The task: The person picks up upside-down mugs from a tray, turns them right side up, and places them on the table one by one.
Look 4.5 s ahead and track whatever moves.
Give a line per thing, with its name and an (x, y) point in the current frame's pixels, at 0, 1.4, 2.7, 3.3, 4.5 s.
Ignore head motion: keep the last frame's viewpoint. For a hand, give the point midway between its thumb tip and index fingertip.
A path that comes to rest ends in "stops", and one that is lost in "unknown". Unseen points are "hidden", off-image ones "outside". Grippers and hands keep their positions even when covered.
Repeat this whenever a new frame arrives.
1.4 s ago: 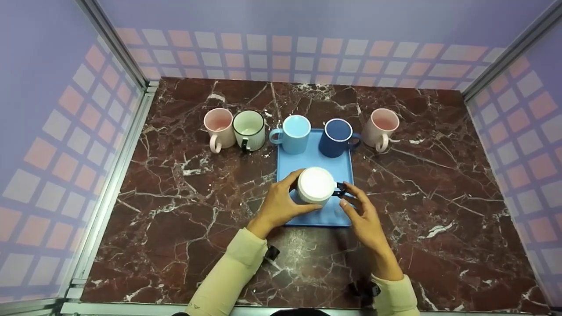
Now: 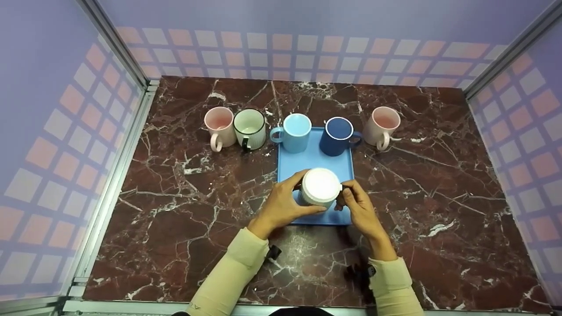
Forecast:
left hand: (318, 186) (307, 184) (311, 189) (312, 188) (311, 175)
right hand: (337, 186) (340, 181) (339, 197) stops

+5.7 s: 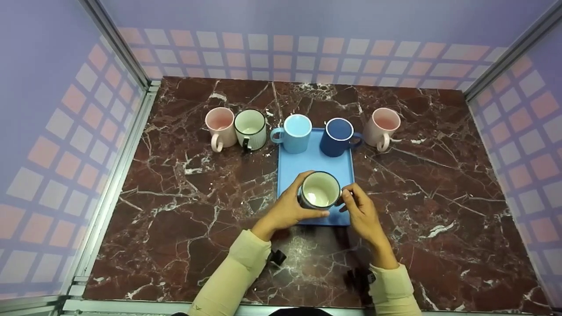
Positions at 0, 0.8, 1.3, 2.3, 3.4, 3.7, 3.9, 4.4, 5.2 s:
white ribbed mug with black rim and handle: (320, 192) (319, 194) (323, 193) (332, 191) (370, 177) (385, 172) (393, 170) (408, 167) (413, 155)
left hand: (321, 189) (318, 192) (301, 188) (275, 181) stops
right hand: (338, 190) (337, 194) (342, 193) (351, 193) (387, 186) (402, 182) (408, 181) (417, 181) (417, 166)

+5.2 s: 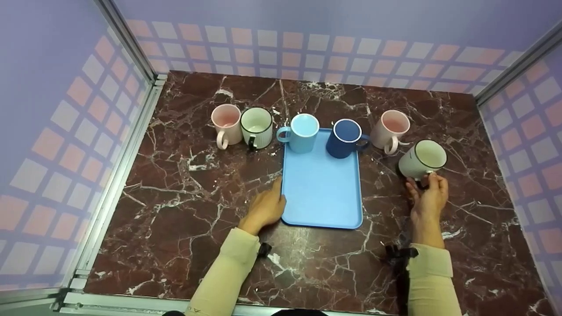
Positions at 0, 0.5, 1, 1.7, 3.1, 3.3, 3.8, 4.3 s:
white ribbed mug with black rim and handle: (422, 160) (422, 150) (421, 142) (420, 135) stops
right hand: (425, 171) (424, 161) (423, 152) (420, 144) (419, 160) (415, 164) (399, 173) (380, 178)

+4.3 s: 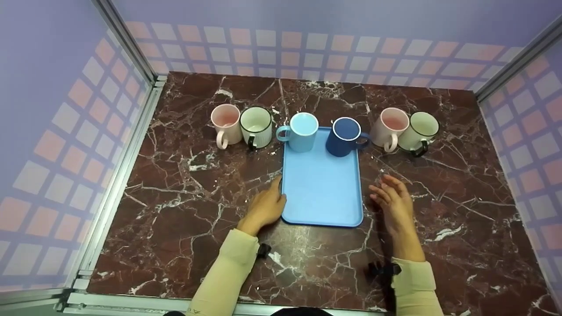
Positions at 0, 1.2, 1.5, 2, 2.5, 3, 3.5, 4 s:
light blue mug: (302, 132) (302, 132) (302, 132) (305, 134) (307, 140) (313, 148) (320, 166) (328, 187)
left hand: (280, 180) (278, 140) (280, 136) (284, 136) (291, 146) (292, 156) (297, 173) (300, 185)
right hand: (380, 176) (335, 157) (323, 148) (313, 146) (315, 150) (323, 157) (327, 168) (322, 187)

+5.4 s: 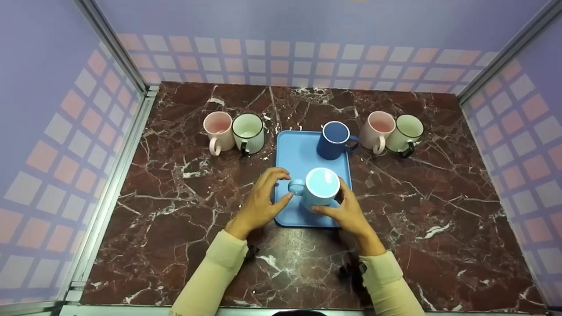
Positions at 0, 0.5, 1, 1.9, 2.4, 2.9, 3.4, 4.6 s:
left hand: (290, 183) (293, 197) (294, 193) (298, 195) (298, 195) (297, 194) (298, 194) (297, 187)
right hand: (315, 188) (316, 187) (316, 185) (322, 181) (333, 174) (326, 184) (322, 187) (315, 197)

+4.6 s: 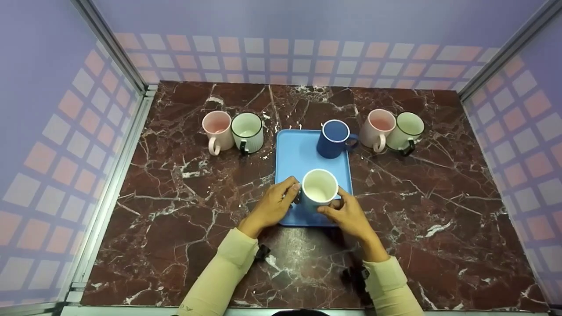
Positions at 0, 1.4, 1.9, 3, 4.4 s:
light blue mug: (319, 189) (313, 188) (309, 188) (251, 169) (228, 159)
left hand: (296, 186) (289, 187) (285, 186) (237, 182) (224, 173)
right hand: (315, 196) (342, 194) (351, 196) stops

